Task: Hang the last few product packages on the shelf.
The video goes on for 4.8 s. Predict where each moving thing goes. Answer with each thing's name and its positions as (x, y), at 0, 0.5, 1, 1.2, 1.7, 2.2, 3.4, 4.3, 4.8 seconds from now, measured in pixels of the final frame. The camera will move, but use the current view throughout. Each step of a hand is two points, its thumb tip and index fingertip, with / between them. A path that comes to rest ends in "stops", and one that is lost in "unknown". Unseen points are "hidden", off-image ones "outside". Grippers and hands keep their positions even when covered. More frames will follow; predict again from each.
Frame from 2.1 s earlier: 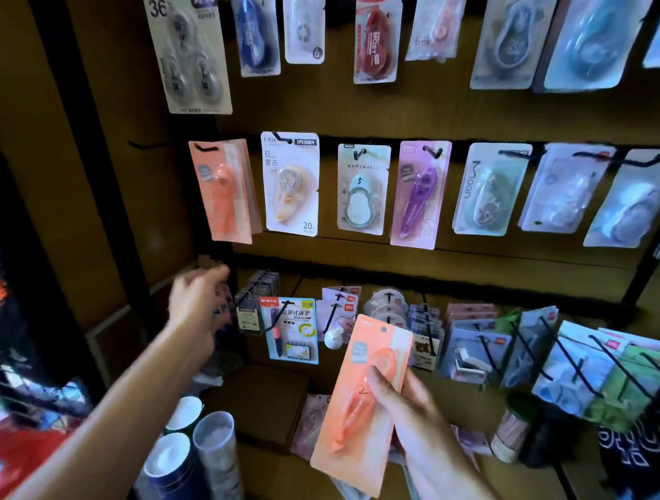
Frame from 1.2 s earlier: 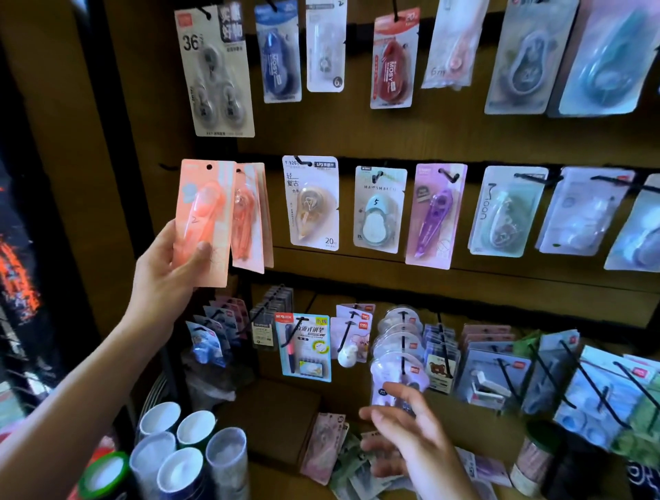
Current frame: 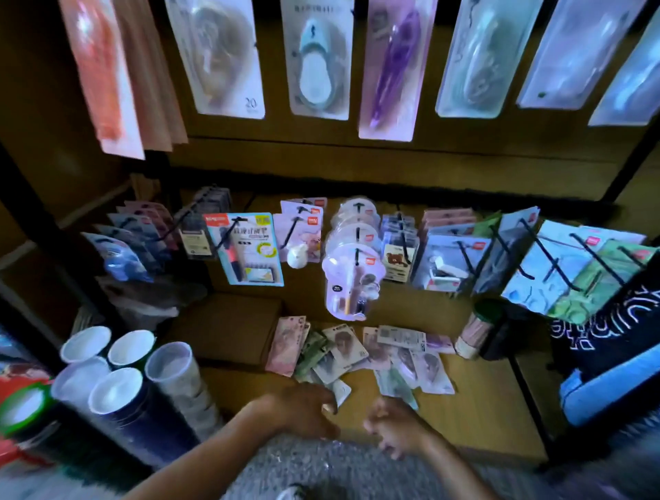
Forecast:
green panda correction tape package: (312, 350) (312, 350) (334, 365) (347, 374) (384, 399) (398, 382) (409, 276) outside outside
green panda correction tape package: hidden hidden hidden hidden (388, 380) (418, 361) (295, 266) outside outside
white package with beige correction tape: hidden hidden hidden hidden hidden (425, 313) (367, 330) (58, 260) (22, 225)
pink cat correction tape package: (286, 345) (289, 334) (291, 320) (302, 315) (357, 371) (379, 325) (322, 359) outside outside
left hand: (340, 422)/(335, 408) (322, 363)/(302, 329) (299, 350)/(295, 344) (306, 360)/(307, 333) (331, 446)/(352, 401) (334, 367)/(364, 349) (318, 283)/(317, 276) (25, 240)/(9, 240) outside
right hand: (368, 423)/(369, 430) (380, 416)/(377, 414) (378, 422)/(380, 421) (365, 413)/(368, 407) (406, 368)/(370, 376) (431, 324)/(398, 327) (452, 264)/(428, 261) outside/(2, 126) outside

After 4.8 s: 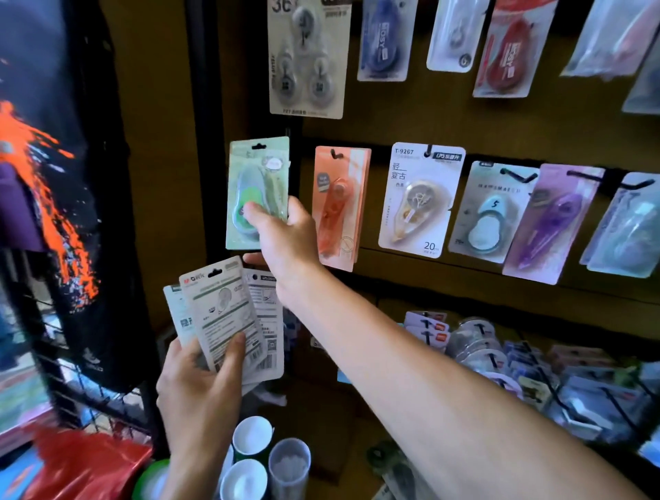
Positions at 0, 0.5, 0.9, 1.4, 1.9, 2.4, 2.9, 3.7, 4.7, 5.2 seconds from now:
green panda correction tape package: (258, 194) (269, 189) (295, 188) stops
green panda correction tape package: (224, 314) (221, 317) (207, 309) (337, 326) (277, 289) (256, 192) (266, 189) stops
white package with beige correction tape: (264, 328) (263, 327) (255, 310) (290, 310) (217, 314) (220, 323) (250, 308) (413, 352) (558, 341) (502, 250)
pink cat correction tape package: (178, 314) (176, 319) (156, 311) (264, 330) (161, 332) (158, 336) (200, 309) (354, 338) (428, 336) (378, 321)
left hand: (240, 333)/(235, 331) (242, 333)/(235, 334) (238, 330)/(225, 323) (310, 354)/(279, 316) (233, 339)/(184, 317) (232, 336)/(189, 316) (260, 338)/(231, 297) (348, 352)/(350, 343) (428, 353)/(416, 336) (376, 334)/(372, 320)
right hand: (248, 207)/(253, 202) (259, 198)/(278, 201) (259, 295)/(265, 290) (312, 328)/(289, 296) (245, 303)/(245, 288) (234, 174)/(252, 181) (233, 304)/(252, 271) (403, 337)/(379, 332) (564, 357)/(540, 331) (487, 254)/(474, 247)

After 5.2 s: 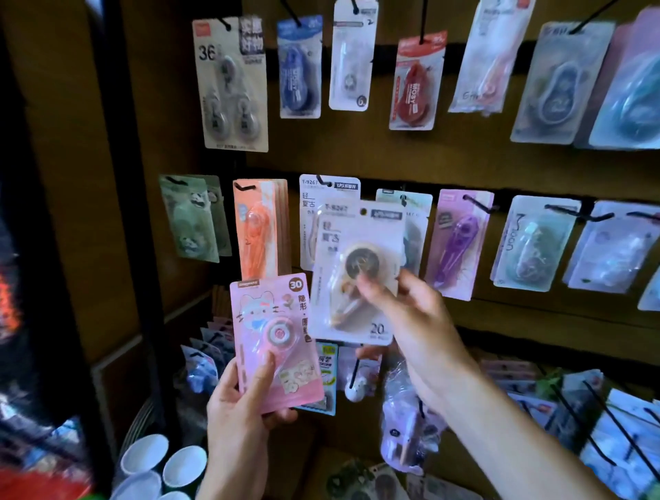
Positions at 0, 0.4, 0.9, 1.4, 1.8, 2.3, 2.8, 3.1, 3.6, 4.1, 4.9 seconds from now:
white package with beige correction tape: (357, 272) (313, 222) (324, 227) (321, 229) (314, 227) (333, 225) (329, 234) stops
pink cat correction tape package: (276, 342) (241, 339) (229, 338) (227, 339) (229, 340) (235, 338) (498, 367) outside outside outside outside
left hand: (272, 355)/(273, 342) (237, 353)/(239, 338) (227, 354)/(232, 340) (226, 356)/(232, 343) (227, 354)/(233, 342) (231, 353)/(239, 338) (467, 384)/(484, 362) outside outside outside (564, 430)/(584, 430)
right hand: (353, 276)/(351, 270) (307, 220)/(308, 224) (314, 224)/(317, 230) (314, 224)/(316, 228) (310, 221)/(311, 228) (322, 228)/(343, 247) (487, 384)/(518, 338) outside outside outside outside

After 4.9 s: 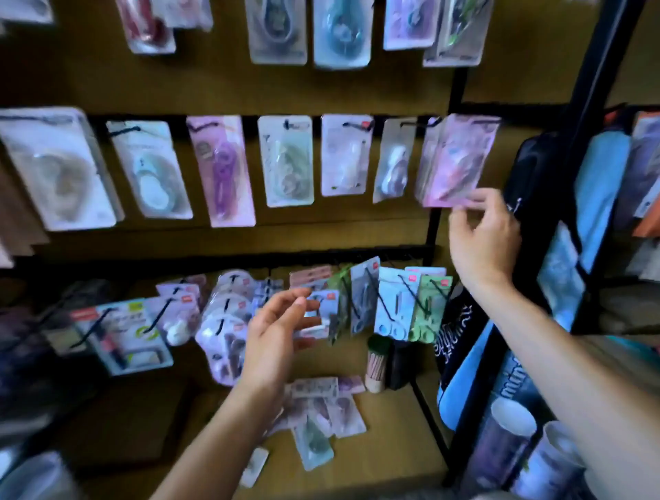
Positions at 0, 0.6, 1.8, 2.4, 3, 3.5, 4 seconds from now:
pink cat correction tape package: (460, 161) hidden hidden hidden (430, 168) stops
white package with pink 20m correction tape: (257, 402) (257, 402) (238, 445) (278, 463) (288, 366) (298, 346) (295, 345)
white package with green 12m correction tape: (253, 467) (253, 467) hidden hidden hidden (261, 318) (246, 327)
white package with blue correction tape: (238, 424) (238, 424) (212, 464) (243, 452) (214, 369) (183, 353) (213, 360)
left hand: (300, 300)/(313, 295) (197, 489)/(204, 479) (226, 460)/(218, 468) (270, 457)/(266, 453) (219, 367)/(225, 351) (199, 343)/(197, 330) (225, 345)/(228, 339)
right hand: (452, 212)/(460, 198) (306, 465)/(304, 450) (235, 482)/(232, 473) (283, 450)/(288, 463) (295, 354)/(297, 345) (310, 343)/(309, 323) (305, 340)/(307, 323)

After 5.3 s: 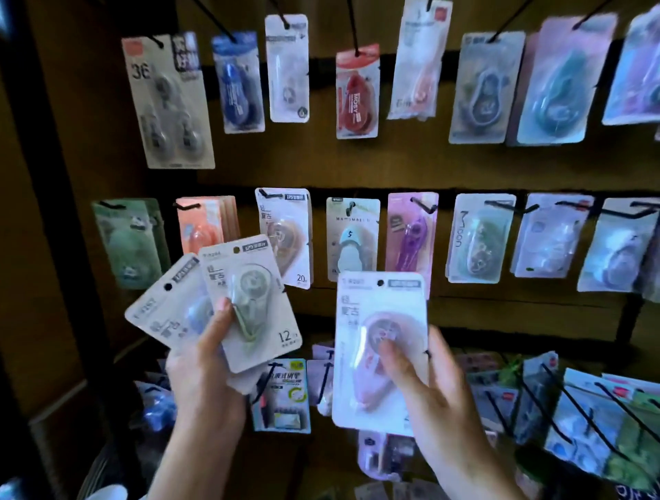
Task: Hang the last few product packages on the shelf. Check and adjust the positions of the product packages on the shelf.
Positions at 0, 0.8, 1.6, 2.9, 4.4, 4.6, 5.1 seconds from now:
white package with pink 20m correction tape: (379, 353) (273, 247) (259, 220) (259, 220) hidden hidden hidden
white package with green 12m correction tape: (250, 302) (184, 322) (240, 293) (270, 236) hidden hidden hidden
white package with blue correction tape: (184, 312) (119, 333) (167, 342) (210, 344) (281, 238) (289, 246) (289, 246)
left hand: (231, 308)/(223, 298) (159, 318)/(146, 311) (171, 317)/(169, 311) (203, 333)/(200, 314) (183, 327)/(214, 314) (194, 334)/(217, 324) (336, 476)/(339, 466)
right hand: (367, 339)/(370, 324) (267, 231)/(277, 241) (224, 285)/(242, 269) (254, 284)/(262, 304) (266, 249)/(279, 251) (279, 277)/(292, 294) outside

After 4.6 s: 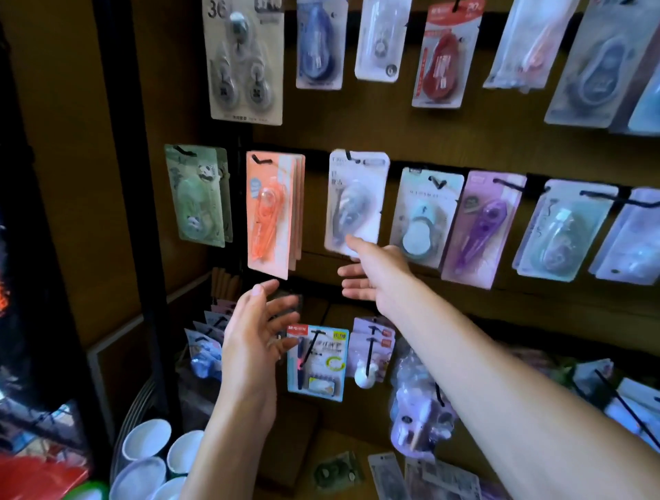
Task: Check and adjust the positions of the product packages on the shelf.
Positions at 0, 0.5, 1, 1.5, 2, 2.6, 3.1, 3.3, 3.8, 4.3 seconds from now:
white package with pink 12m correction tape: hidden outside outside outside outside outside (462, 469) (479, 464) (469, 410) (483, 407)
mint green correction tape package: hidden hidden outside outside outside outside outside outside outside (446, 470)
left hand: (262, 290)/(283, 283) (376, 444)/(380, 435) outside outside outside outside (455, 468)/(460, 478) (467, 458)/(472, 470) (470, 443)/(478, 452) (428, 402)/(450, 411)
right hand: (343, 244)/(350, 263) outside outside outside outside outside (619, 462)/(610, 465) (589, 450)/(582, 456) (531, 441)/(522, 434) (542, 444)/(536, 440)

